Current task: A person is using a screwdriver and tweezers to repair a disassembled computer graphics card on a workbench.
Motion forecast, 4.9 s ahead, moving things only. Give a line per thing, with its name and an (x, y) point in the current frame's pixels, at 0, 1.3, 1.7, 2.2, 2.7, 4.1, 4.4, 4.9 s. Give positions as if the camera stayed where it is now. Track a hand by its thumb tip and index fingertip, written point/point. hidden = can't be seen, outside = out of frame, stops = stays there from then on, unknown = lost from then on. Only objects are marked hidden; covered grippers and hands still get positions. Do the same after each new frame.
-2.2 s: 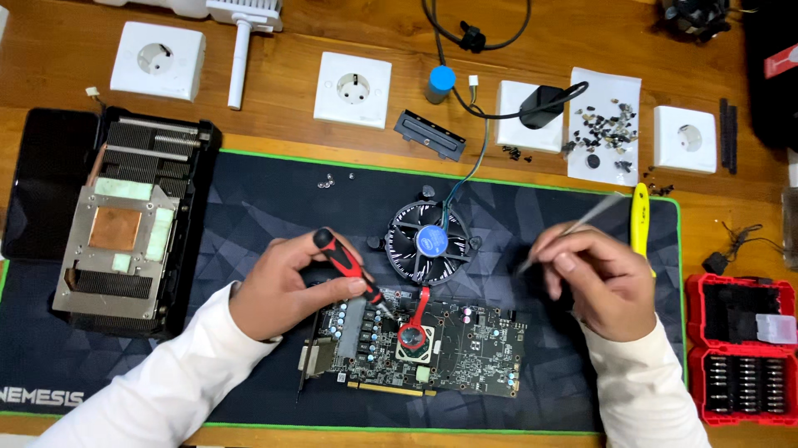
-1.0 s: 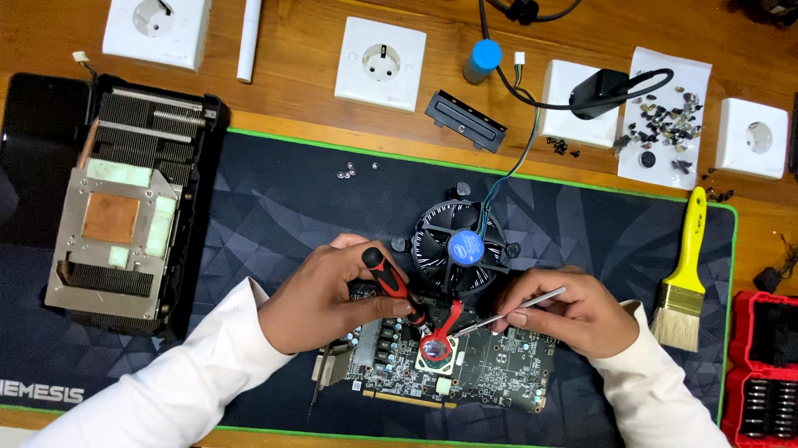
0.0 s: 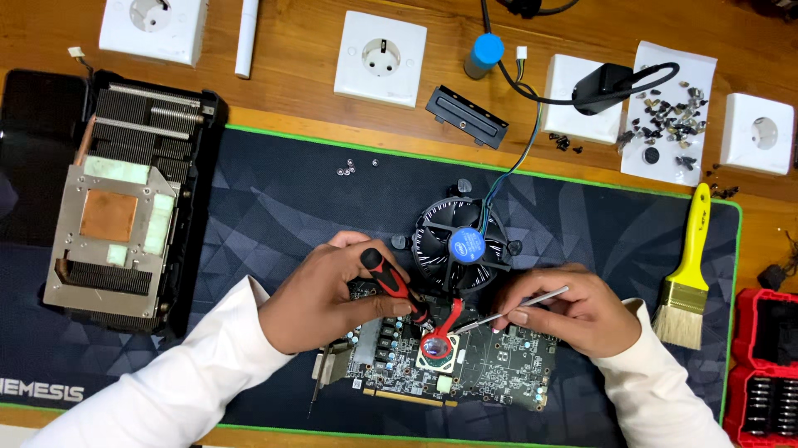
red and black screwdriver: (391, 284) (382, 273) (287, 409) (304, 319) (359, 297) (393, 295) stops
metal tweezers: (512, 309) (520, 298) (585, 308) (556, 307) (530, 306) (512, 310) stops
left hand: (408, 304)/(402, 288) (399, 296)/(400, 280) (335, 379)/(310, 384) (336, 300)/(356, 295) (384, 316)/(385, 304) (419, 318)/(420, 293) stops
right hand: (506, 314)/(502, 317) (519, 298)/(514, 303) (590, 276)/(581, 308) (554, 317)/(543, 310) (520, 314)/(508, 317) (490, 320)/(493, 322) stops

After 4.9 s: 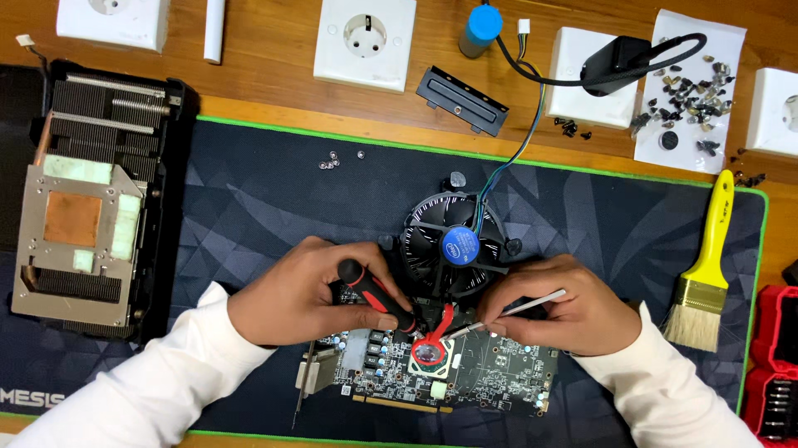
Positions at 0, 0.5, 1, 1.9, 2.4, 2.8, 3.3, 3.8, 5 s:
red and black screwdriver: (377, 297) (364, 302) (365, 396) (379, 296) stops
left hand: (403, 324)/(405, 297) (384, 321)/(387, 296) (379, 372)/(394, 369) (400, 319)/(394, 301) stops

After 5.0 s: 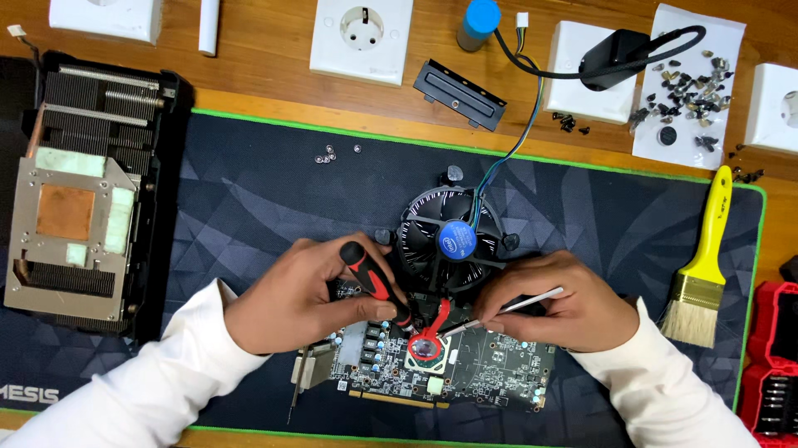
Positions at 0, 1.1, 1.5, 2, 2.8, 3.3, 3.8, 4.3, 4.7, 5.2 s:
red and black screwdriver: (378, 285) (369, 278) (370, 281) (372, 292) (373, 286) (374, 286) (374, 287) (374, 285) (376, 286) (345, 260)
metal tweezers: (505, 311) (510, 308) (509, 308) (517, 313) (515, 317) (512, 316) (509, 317) (507, 318) (512, 315) (541, 286)
left hand: (395, 310)/(388, 293) (387, 302)/(384, 283) (393, 303)/(386, 288) (391, 323)/(386, 297) (391, 311)/(388, 294) (394, 309)/(390, 296) (395, 310)/(392, 294) (396, 312)/(388, 290) (398, 313)/(389, 293) (366, 281)/(356, 255)
right hand: (487, 325)/(481, 322) (486, 319)/(493, 318) (488, 322)/(491, 318) (508, 329)/(502, 319) (504, 329)/(496, 322) (496, 329)/(490, 324) (496, 331)/(487, 327) (494, 332)/(486, 326) (495, 325)/(492, 326) (543, 287)/(532, 290)

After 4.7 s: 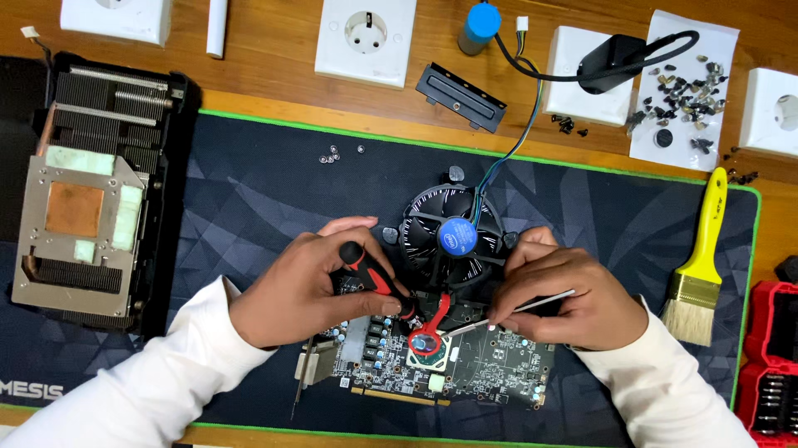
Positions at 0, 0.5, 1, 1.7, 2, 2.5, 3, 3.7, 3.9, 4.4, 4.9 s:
red and black screwdriver: (379, 284) (349, 257) (284, 403) (205, 346) (262, 339) (291, 330) (277, 323) (357, 255) (352, 254) (333, 253) (333, 262)
metal tweezers: (512, 312) (541, 284) (581, 271) (607, 275) (570, 269) (550, 300) (546, 279) (539, 246) (534, 245) (510, 233) (506, 240)
round Intel cooler fan with red magnifier attached: (455, 236) (455, 236) (455, 236) (455, 236) (455, 236) (455, 236) (455, 236) (450, 238) (447, 236) (423, 231) (421, 237)
left hand: (401, 310)/(392, 290) (370, 278)/(360, 252) (319, 391)/(323, 389) (246, 329)/(251, 295) (322, 370)/(313, 293) (304, 433)/(330, 266) (282, 432)/(332, 268) (388, 244)/(395, 228) (382, 241)/(390, 229) (360, 235)/(366, 225) (351, 249)/(363, 234)
right hand: (496, 323)/(493, 323) (543, 285)/(533, 288) (600, 243)/(570, 266) (601, 246)/(596, 289) (538, 293)/(543, 268) (542, 317)/(549, 314) (544, 289)/(544, 276) (509, 245)/(503, 232) (507, 242)/(499, 229) (483, 237)/(478, 229) (484, 244)/(478, 231)

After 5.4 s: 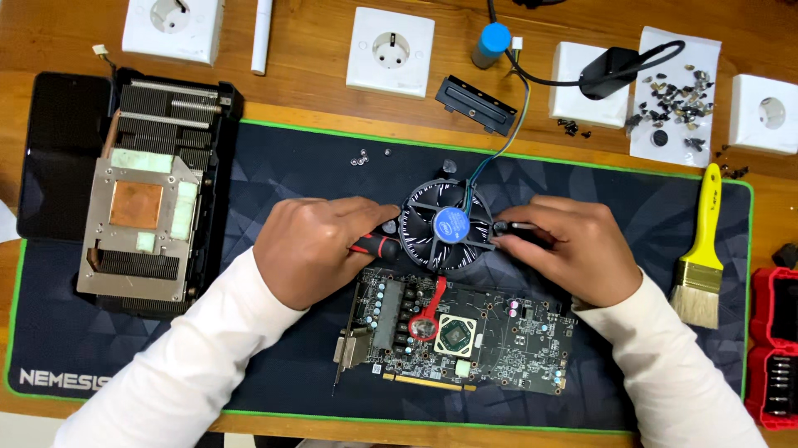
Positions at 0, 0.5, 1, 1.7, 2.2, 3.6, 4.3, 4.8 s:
red and black screwdriver: (368, 245) (372, 249) (366, 256) (374, 233) (375, 233) (373, 236) (296, 293) (333, 267)
metal tweezers: (521, 227) (522, 224) (522, 222) (526, 234) hidden (604, 223) (586, 225) (571, 225)
left hand: (378, 238)/(394, 215) (383, 238)/(398, 223) (376, 250)/(388, 233) (393, 223)/(409, 214) (408, 240)/(410, 214) (403, 231)/(403, 210) (347, 287)/(342, 237) (373, 300)/(365, 273)
right hand: (500, 235)/(496, 220) (502, 228)/(494, 214) (497, 223)/(489, 210) (507, 240)/(502, 227) (507, 245)/(501, 220) (610, 167)/(574, 230) (599, 159)/(560, 219) (584, 199)/(568, 223)

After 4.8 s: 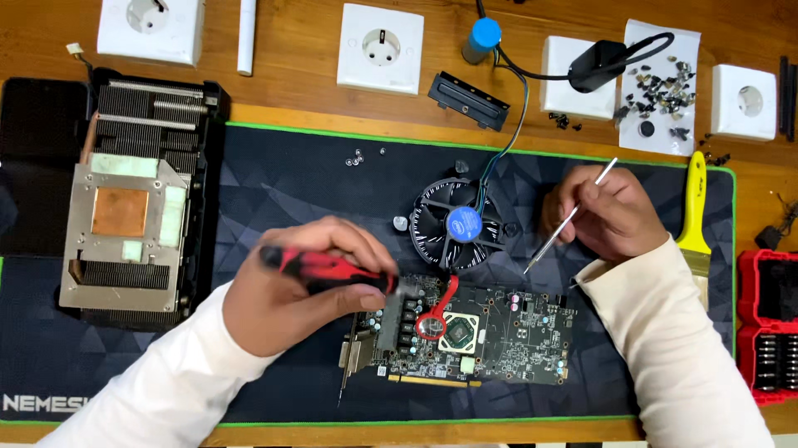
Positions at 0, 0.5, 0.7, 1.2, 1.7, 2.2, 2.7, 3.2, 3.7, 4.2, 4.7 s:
red and black screwdriver: (338, 270) (352, 236) (365, 253) (357, 257) (361, 259) (354, 256) (346, 253) (356, 259) (357, 262) (356, 262) (341, 245)
metal tweezers: (570, 217) (566, 219) (572, 232) (556, 268) (566, 274) (575, 311) (582, 339) (583, 365) (586, 370) (583, 367) (657, 350)
graphics card circuit board: (461, 333) (461, 333) (461, 333) (461, 333) (461, 333) (461, 333) (457, 329) (463, 339) (464, 341) (462, 340) (464, 355)
left hand: (382, 302)/(371, 274) (367, 230)/(377, 231) (369, 230)/(386, 249) (363, 232)/(384, 258) (366, 235)/(387, 260) (354, 231)/(370, 257) (341, 217)/(364, 246) (352, 223)/(372, 255) (356, 227)/(374, 259) (359, 228)/(377, 259) (339, 217)/(361, 243)
right hand: (582, 190)/(567, 214) (579, 191)/(563, 210) (591, 194)/(567, 221) (568, 234)/(547, 264) (586, 236)/(560, 270) (654, 342)/(656, 302) (554, 387)/(573, 287) (557, 393)/(586, 301) (557, 394)/(586, 304) (557, 393)/(583, 299) (627, 348)/(620, 316)

